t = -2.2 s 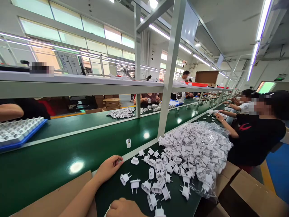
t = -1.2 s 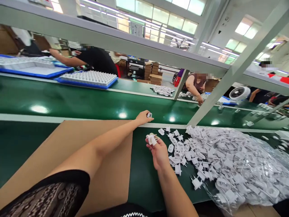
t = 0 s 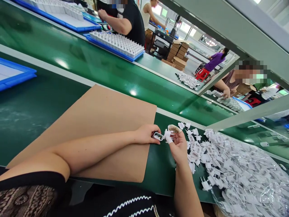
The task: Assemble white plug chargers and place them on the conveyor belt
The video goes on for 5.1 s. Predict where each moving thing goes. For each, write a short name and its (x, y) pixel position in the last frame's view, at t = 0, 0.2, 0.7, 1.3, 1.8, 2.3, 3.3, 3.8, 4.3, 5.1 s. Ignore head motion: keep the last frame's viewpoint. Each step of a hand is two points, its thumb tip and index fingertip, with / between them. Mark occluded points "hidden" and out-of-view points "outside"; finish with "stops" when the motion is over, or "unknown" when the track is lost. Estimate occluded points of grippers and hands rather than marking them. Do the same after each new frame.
white charger body: (158, 136) (157, 137) (156, 137) (156, 137) (158, 137) (160, 137) (173, 146) (183, 114) (191, 115) (221, 119)
handful of white pronged plug caps: (168, 136) (167, 137) (164, 137) (163, 139) (162, 139) (162, 139) (164, 137) (166, 135) (161, 138) (166, 136)
left hand: (160, 144)/(159, 136) (160, 145)/(160, 136) (160, 144)/(158, 138) (160, 144)/(156, 138) (160, 144)/(155, 138) (160, 144)/(156, 138) (160, 144)/(158, 138) (167, 112)/(163, 109) unknown
right hand: (166, 134)/(171, 126) (165, 135)/(169, 129) (163, 137)/(163, 130) (164, 139)/(159, 132) (163, 139)/(158, 133) (164, 139)/(159, 134) (164, 138)/(163, 135) (168, 141)/(168, 133) (163, 144)/(164, 137) (166, 138)/(168, 134)

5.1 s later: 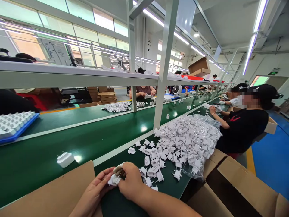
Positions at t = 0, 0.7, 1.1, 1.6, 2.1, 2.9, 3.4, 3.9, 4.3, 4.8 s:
handful of white pronged plug caps: (115, 179) (112, 181) (113, 180) (112, 182) (112, 183) (111, 185) (111, 185) (111, 185) (111, 185) (109, 189)
left hand: (111, 172)/(116, 169) (109, 173)/(108, 170) (112, 176)/(112, 172) (112, 178)/(111, 174) (111, 181)/(112, 175) (110, 183)/(112, 177) (109, 184)/(112, 176) (109, 185)/(112, 176) (111, 182)/(115, 173) (111, 175)/(110, 167)
right hand: (117, 180)/(115, 174) (118, 183)/(112, 178) (118, 185)/(112, 180) (118, 186)/(111, 181) (117, 187)/(109, 181) (114, 190)/(109, 180) (114, 190)/(107, 180) (114, 190)/(108, 183) (115, 188)/(106, 182) (114, 193)/(105, 191)

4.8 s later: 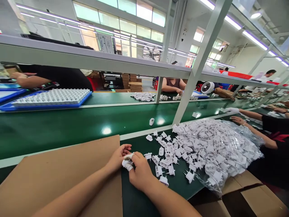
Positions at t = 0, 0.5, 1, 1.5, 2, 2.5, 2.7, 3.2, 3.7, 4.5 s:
white charger body: (152, 121) (152, 121) (126, 136) (103, 172) (92, 172) (94, 170) (94, 171) (104, 169) (123, 136) (75, 132)
handful of white pronged plug caps: (128, 163) (126, 177) (136, 151) (133, 156) (132, 162) (132, 161) (132, 161) (134, 161) (140, 163) (131, 169)
left hand: (130, 153)/(131, 147) (143, 127)/(149, 118) (134, 137)/(131, 133) (133, 171)/(131, 160) (131, 169)/(130, 163) (132, 169)/(129, 164) (132, 169)/(129, 164) (132, 168)/(127, 165) (128, 140)/(126, 137) (140, 121)/(140, 119)
right hand: (131, 169)/(125, 163) (131, 178)/(124, 173) (134, 150)/(135, 145) (131, 156)/(131, 150) (134, 161)/(127, 156) (134, 159)/(128, 155) (133, 161)/(126, 158) (135, 162)/(129, 159) (144, 157)/(141, 151) (134, 172)/(128, 165)

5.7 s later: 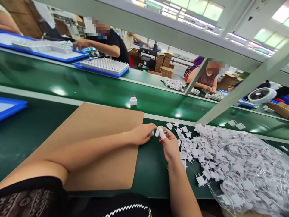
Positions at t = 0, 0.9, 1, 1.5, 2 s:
white charger body: (153, 133) (145, 135) (145, 135) (146, 135) (150, 137)
handful of white pronged plug caps: (160, 133) (155, 138) (155, 138) (155, 138) (158, 136)
left hand: (150, 134)/(158, 131) (153, 141)/(152, 138) (153, 141)/(151, 138) (153, 141)/(150, 139) (153, 142)/(155, 138)
right hand: (160, 131)/(160, 127) (157, 138)/(152, 133) (157, 138)/(151, 133) (158, 140)/(151, 138) (156, 137)/(156, 129)

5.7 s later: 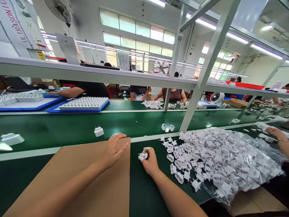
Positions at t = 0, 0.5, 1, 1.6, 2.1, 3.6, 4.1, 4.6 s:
white charger body: (163, 127) (163, 127) (157, 126) (136, 157) (131, 156) (131, 158) (130, 158) (134, 159)
handful of white pronged plug caps: (143, 156) (142, 158) (142, 156) (149, 147) (146, 154) (141, 158) stops
left hand: (126, 143)/(127, 137) (150, 129)/(150, 128) (156, 131)/(154, 127) (146, 167)/(143, 153) (142, 162)/(143, 158) (145, 164)/(139, 161) stops
right hand: (141, 157)/(142, 153) (139, 159)/(138, 155) (141, 157)/(139, 153) (149, 146)/(150, 146) (145, 152)/(144, 149) (142, 157)/(139, 152) (141, 157)/(137, 154) (144, 160)/(138, 158)

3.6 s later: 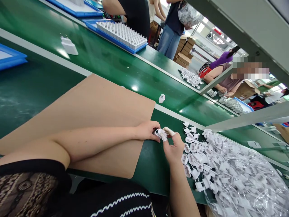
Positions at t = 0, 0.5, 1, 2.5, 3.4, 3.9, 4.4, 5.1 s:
white charger body: (158, 133) (155, 132) (159, 137) (122, 74) stops
white charger body: (162, 98) (162, 98) (162, 98) (154, 100) (160, 132) stops
handful of white pronged plug caps: (163, 135) (163, 136) (163, 136) (181, 133) (168, 134) (166, 133) stops
left hand: (163, 143)/(157, 133) (162, 142)/(157, 133) (161, 143)/(156, 133) (152, 104)/(155, 96) (162, 136)/(162, 132) (162, 137)/(161, 133) (162, 137)/(161, 133) (162, 137)/(164, 131)
right hand: (164, 135)/(164, 128) (163, 134)/(161, 128) (164, 137)/(159, 131) (182, 130)/(177, 129) (171, 135)/(167, 127) (169, 135)/(164, 127) (168, 137)/(162, 128) (167, 135)/(166, 125)

